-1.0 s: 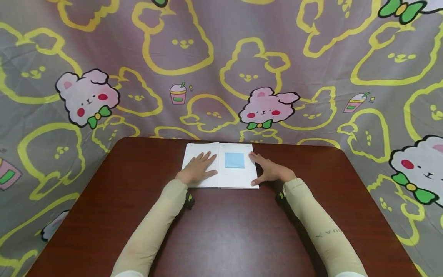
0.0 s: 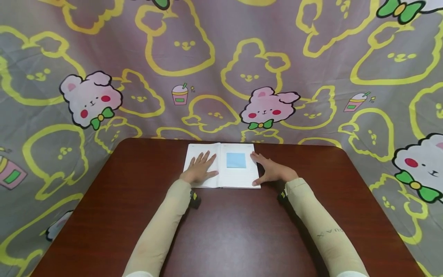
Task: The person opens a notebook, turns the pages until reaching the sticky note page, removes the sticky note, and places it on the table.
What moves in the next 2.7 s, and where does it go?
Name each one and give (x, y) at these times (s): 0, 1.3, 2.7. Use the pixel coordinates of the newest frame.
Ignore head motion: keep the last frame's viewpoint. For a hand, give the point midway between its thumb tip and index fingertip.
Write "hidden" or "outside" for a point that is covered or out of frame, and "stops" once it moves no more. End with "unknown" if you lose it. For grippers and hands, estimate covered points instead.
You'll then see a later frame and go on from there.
right hand: (252, 170) (235, 164) (234, 155)

